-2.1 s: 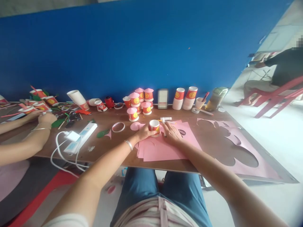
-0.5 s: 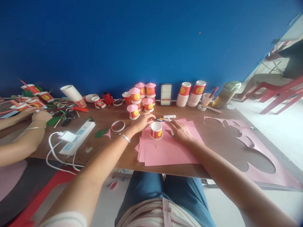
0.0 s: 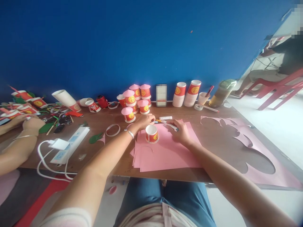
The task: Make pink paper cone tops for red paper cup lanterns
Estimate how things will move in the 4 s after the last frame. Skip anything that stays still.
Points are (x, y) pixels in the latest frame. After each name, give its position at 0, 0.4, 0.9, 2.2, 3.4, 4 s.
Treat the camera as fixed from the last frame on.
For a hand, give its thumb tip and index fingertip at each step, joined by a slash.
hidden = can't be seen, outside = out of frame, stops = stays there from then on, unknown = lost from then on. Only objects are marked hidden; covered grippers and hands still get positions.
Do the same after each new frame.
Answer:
left hand: (154, 122)/(154, 123) (157, 119)/(156, 118) (158, 120)/(157, 119) (137, 122)/(139, 122) (130, 128)/(133, 125) (130, 128)/(132, 129)
right hand: (169, 125)/(167, 124) (170, 121)/(168, 122) (169, 120)/(167, 122) (169, 127)/(168, 127) (170, 126)/(170, 126) (169, 115)/(167, 116)

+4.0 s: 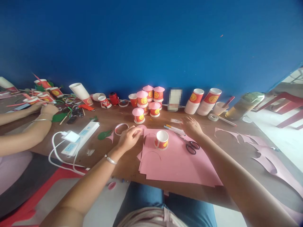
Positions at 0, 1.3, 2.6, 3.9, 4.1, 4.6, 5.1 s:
white glue tube: (177, 121) (173, 128) (173, 109) (170, 117) stops
small white glue cap: hidden (162, 128) (166, 109) (165, 118) stops
left hand: (140, 131)/(141, 132) (159, 126)/(159, 129) (172, 110)/(171, 107) (169, 118)/(167, 116) stops
right hand: (180, 123)/(178, 122) (178, 126)/(175, 127) (178, 109)/(172, 111) (175, 114)/(173, 124) (175, 114)/(172, 123) stops

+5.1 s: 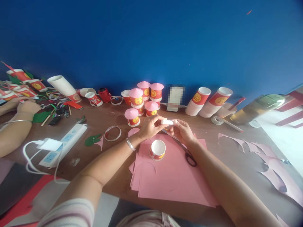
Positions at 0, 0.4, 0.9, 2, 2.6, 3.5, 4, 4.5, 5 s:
red paper cup with gold emblem: (158, 150) (158, 150) (165, 143) (166, 142) (166, 142) (167, 145) stops
white glue tube: (169, 122) (183, 116) (187, 127) (185, 134) (185, 136) (182, 131) (176, 129) (178, 127) (174, 127)
small white glue cap: (162, 122) (156, 129) stops
left hand: (167, 125)/(166, 122) (153, 131)/(155, 120) (169, 153)/(168, 140) (169, 152)/(168, 138) (169, 152)/(169, 138) (170, 154)/(171, 141) stops
right hand: (174, 121)/(172, 126) (184, 115)/(182, 117) (181, 129)/(182, 127) (174, 136)/(180, 137) (174, 136)/(180, 138) (171, 134)/(179, 137) (167, 133)/(176, 135) (168, 131)/(177, 133) (165, 131)/(175, 133)

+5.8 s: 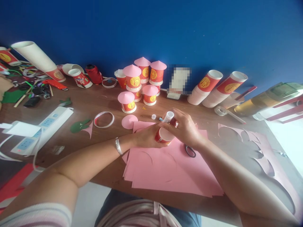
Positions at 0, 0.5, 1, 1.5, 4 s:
white glue tube: (168, 118) (167, 115) (162, 121) (168, 124) (175, 144)
left hand: (169, 143)/(169, 136) (168, 143)/(171, 134) (168, 142)/(170, 135) (168, 142)/(170, 137) (168, 146)/(165, 141)
right hand: (160, 121)/(171, 124) (158, 119)/(167, 122) (155, 125)/(164, 126) (160, 129)/(163, 128) (170, 145)/(171, 145)

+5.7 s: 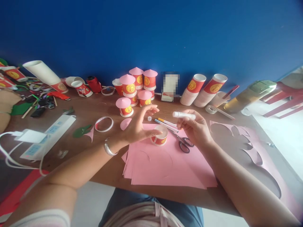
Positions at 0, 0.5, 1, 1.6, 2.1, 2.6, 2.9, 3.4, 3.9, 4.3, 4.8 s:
white glue tube: (184, 115) (173, 120) (171, 118) (176, 113) (173, 118) (172, 117) (171, 117) (173, 118) stops
small white glue cap: (150, 119) (150, 119) (150, 119) (150, 119) (150, 119) (153, 112) (161, 114) (165, 117) hidden hidden hidden
left hand: (162, 135)/(157, 108) (170, 124)/(169, 121) (169, 122)/(166, 116) (149, 118)/(149, 112) (142, 120)/(145, 114) (156, 115)/(154, 113) (163, 115)/(161, 112) (167, 119)/(165, 115) (157, 136)/(159, 121) (162, 142)/(161, 127) (142, 127)/(143, 119)
right hand: (184, 117)/(183, 115) (184, 118)/(178, 121) (180, 121)/(176, 119) (183, 118)/(183, 117) (178, 120)/(178, 120) (179, 120)/(178, 119) (178, 120)/(177, 119) (178, 117)/(178, 117) (181, 121)/(180, 120) (174, 126)/(167, 124) (173, 127)/(168, 125)

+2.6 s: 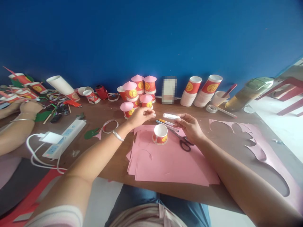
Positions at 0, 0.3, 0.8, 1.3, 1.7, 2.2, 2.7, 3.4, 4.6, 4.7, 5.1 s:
small white glue cap: (154, 113) (161, 114) (164, 117) hidden hidden hidden hidden hidden hidden hidden hidden
pink paper cone: (130, 124) (130, 124) (130, 124) (130, 124) (130, 124) (131, 126) (133, 127) (130, 129) (165, 118) (164, 120) (162, 129)
left hand: (156, 115)/(155, 114) (162, 115)/(161, 112) (166, 119)/(164, 115) (158, 134)/(159, 120) (163, 140)/(162, 126) (144, 127)/(145, 120) (127, 132)/(137, 123) (128, 134)/(129, 126) (163, 118)/(160, 121) (162, 121)/(158, 124) (159, 127)/(151, 132)
right hand: (177, 119)/(178, 118) (176, 119)/(177, 118) (177, 117)/(177, 117) (181, 121)/(180, 120) (174, 126)/(168, 124) (174, 127)/(169, 125) (173, 127)/(169, 126) (172, 128)/(168, 126) (174, 122)/(177, 132) (172, 124)/(175, 132) (170, 131)/(175, 136)

